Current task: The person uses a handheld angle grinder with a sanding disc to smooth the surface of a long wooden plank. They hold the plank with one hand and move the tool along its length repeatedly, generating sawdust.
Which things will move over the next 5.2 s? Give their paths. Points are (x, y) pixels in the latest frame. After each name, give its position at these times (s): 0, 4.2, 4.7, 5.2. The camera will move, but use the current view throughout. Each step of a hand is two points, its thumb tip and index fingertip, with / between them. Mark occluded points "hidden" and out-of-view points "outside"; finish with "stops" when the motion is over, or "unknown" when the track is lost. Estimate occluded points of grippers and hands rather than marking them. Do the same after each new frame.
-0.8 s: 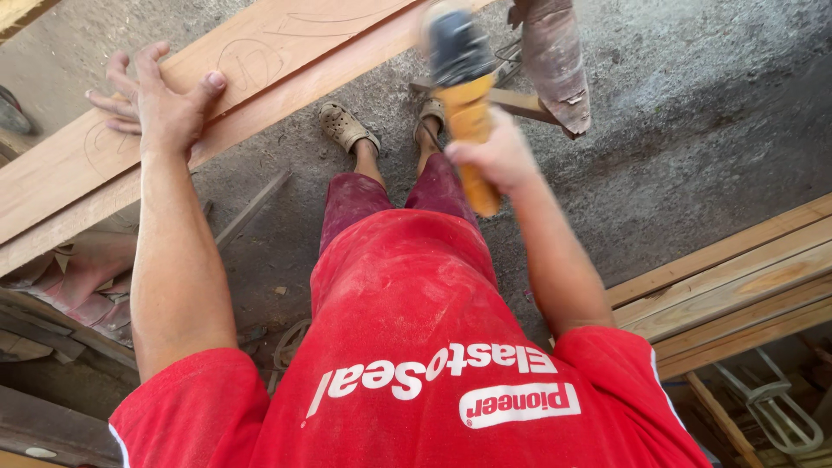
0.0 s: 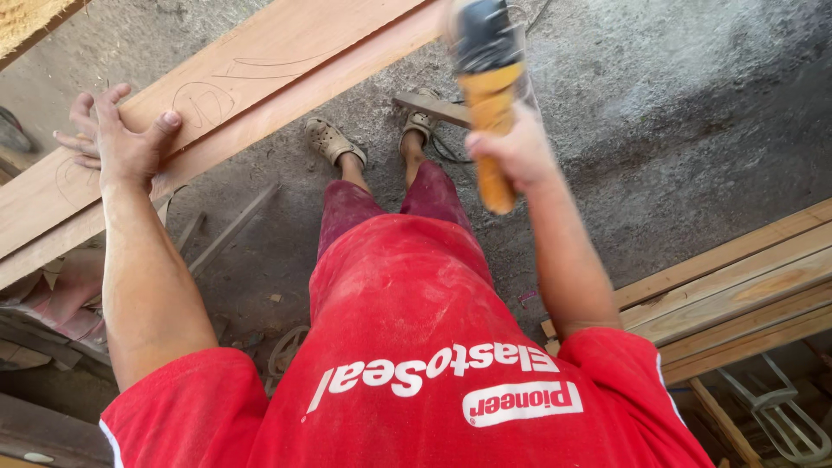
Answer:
yellow and black angle grinder: (490, 95) (299, 165) (293, 171) (402, 112)
right hand: (473, 143)/(476, 114) (306, 207)/(309, 179) (307, 213)/(309, 181) (397, 158)/(401, 129)

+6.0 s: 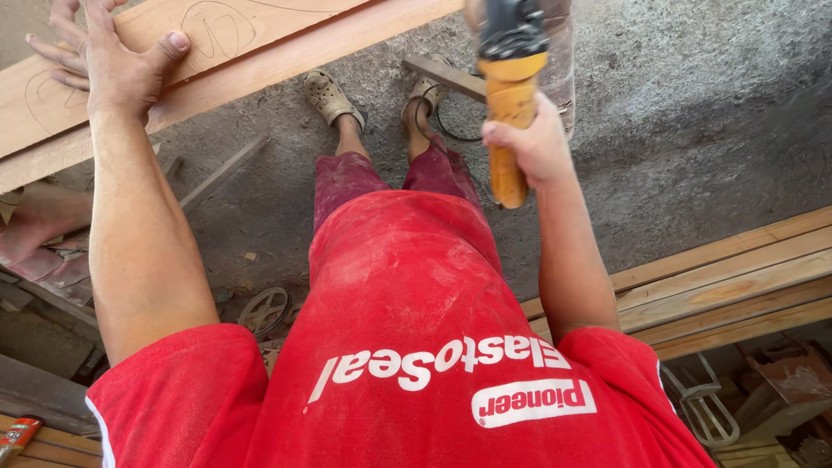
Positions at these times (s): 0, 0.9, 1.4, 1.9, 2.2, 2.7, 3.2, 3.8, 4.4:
yellow and black angle grinder: (512, 81) (608, 41) (622, 32) (583, 56) outside (556, 41) (309, 135) (272, 128) (225, 161)
left hand: (196, 47)/outside (246, 52)/outside (340, 37)/outside (332, 26)/outside (346, 22)/outside (378, 85)/(357, 45) (320, 168)/(346, 142) (281, 161)/(319, 146) (229, 188)/(276, 169)
right hand: (486, 129)/(494, 99) (567, 94)/(569, 60) (596, 84)/(600, 48) (579, 104)/(581, 60) (747, 33)/(743, 10) (546, 107)/(533, 72) (310, 190)/(302, 156) (266, 188)/(266, 159) (233, 210)/(237, 168)

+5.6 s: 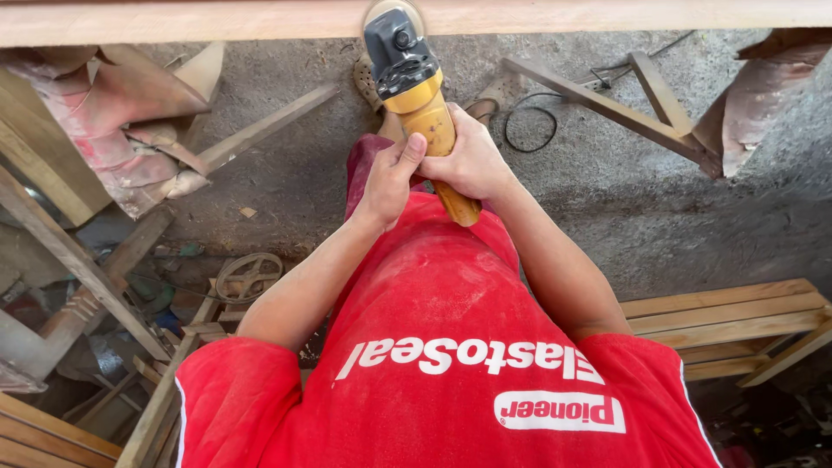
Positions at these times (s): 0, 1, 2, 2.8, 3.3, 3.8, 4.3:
yellow and black angle grinder: (420, 108) (442, 113) (471, 106) (439, 91) (318, 91) (289, 99) (347, 92)
left hand: (417, 138)/(444, 141) (444, 143)/(465, 142) (469, 138)/(488, 140) (439, 118)/(466, 124) (321, 121)/(368, 125) (290, 130)/(336, 124) (342, 122)/(382, 122)
right hand: (418, 161)/(428, 121) (447, 166)/(454, 127) (470, 160)/(480, 118) (433, 144)/(436, 118) (324, 148)/(328, 115) (300, 153)/(301, 115) (346, 147)/(352, 113)

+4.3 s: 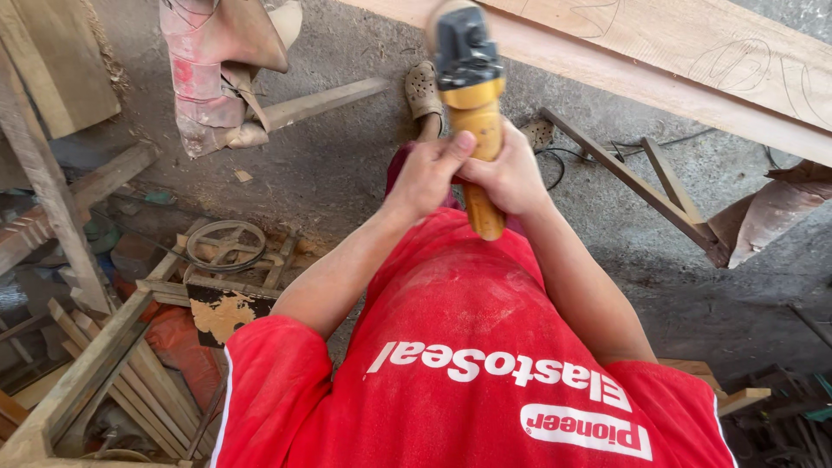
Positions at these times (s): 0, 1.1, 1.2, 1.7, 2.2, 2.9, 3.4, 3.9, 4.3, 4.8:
yellow and black angle grinder: (473, 108) (517, 111) (540, 120) (493, 106) (589, 150) (562, 119) (624, 149) (530, 111) (625, 146) (674, 173)
left hand: (466, 136)/(483, 144) (511, 138)/(512, 153) (531, 146)/(525, 158) (487, 135)/(498, 144) (575, 167)/(559, 174) (554, 144)/(551, 155) (610, 167)/(584, 175) (524, 131)/(532, 137) (616, 165)/(605, 180) (655, 190)/(622, 195)
right hand: (458, 160)/(465, 128) (494, 160)/(501, 131) (508, 165)/(514, 138) (479, 159)/(488, 124) (554, 182)/(559, 154) (538, 163)/(545, 136) (593, 177)/(596, 155) (516, 153)/(526, 124) (604, 178)/(610, 160) (645, 199)/(649, 176)

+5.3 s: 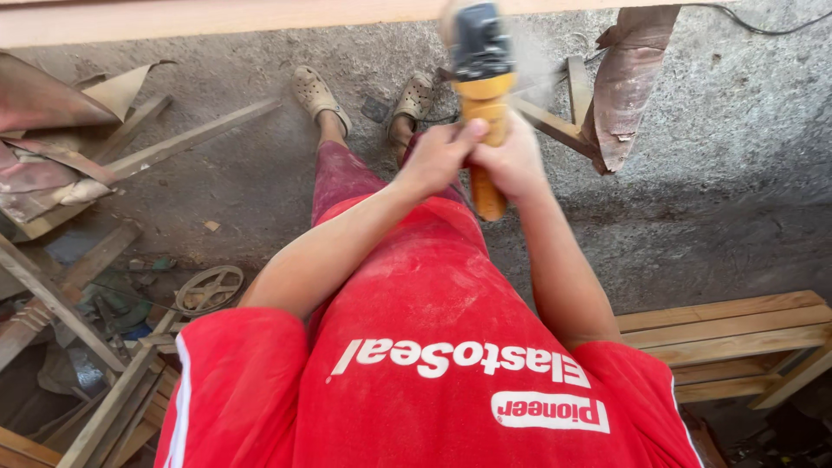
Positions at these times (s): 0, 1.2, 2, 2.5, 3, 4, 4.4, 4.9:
yellow and black angle grinder: (484, 100) (301, 126) (300, 113) (414, 108) (296, 127) (413, 115) (313, 116) (462, 104)
left hand: (477, 124)/(484, 138) (301, 151)/(339, 155) (296, 140)/(335, 153) (413, 134)/(420, 148) (300, 159)/(331, 158) (406, 144)/(412, 152) (313, 144)/(344, 150) (458, 128)/(449, 146)
right hand: (467, 142)/(472, 112) (296, 176)/(298, 149) (296, 168)/(304, 138) (398, 157)/(402, 129) (301, 184)/(306, 139) (387, 163)/(388, 127) (319, 167)/(327, 131) (439, 144)/(441, 122)

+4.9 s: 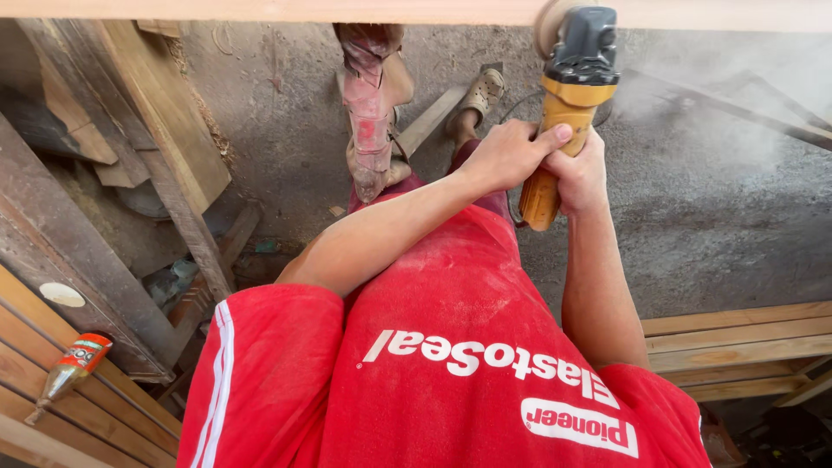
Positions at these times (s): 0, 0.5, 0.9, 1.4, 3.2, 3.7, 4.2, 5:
yellow and black angle grinder: (572, 107) (398, 86) (493, 116) (620, 131) (820, 208) (610, 118) (424, 101) (474, 113)
left hand: (563, 131)/(541, 149) (395, 115)/(421, 128) (487, 137)/(487, 152) (611, 152)/(568, 165) outside (539, 161)/(554, 158) (422, 134)/(455, 136) (472, 140)/(492, 134)
right hand: (539, 145)/(544, 122) (398, 138)/(411, 108) (472, 154)/(480, 125) (586, 162)/(590, 142) (781, 220)/(778, 196) (576, 180)/(574, 147) (425, 155)/(432, 114) (466, 164)/(466, 129)

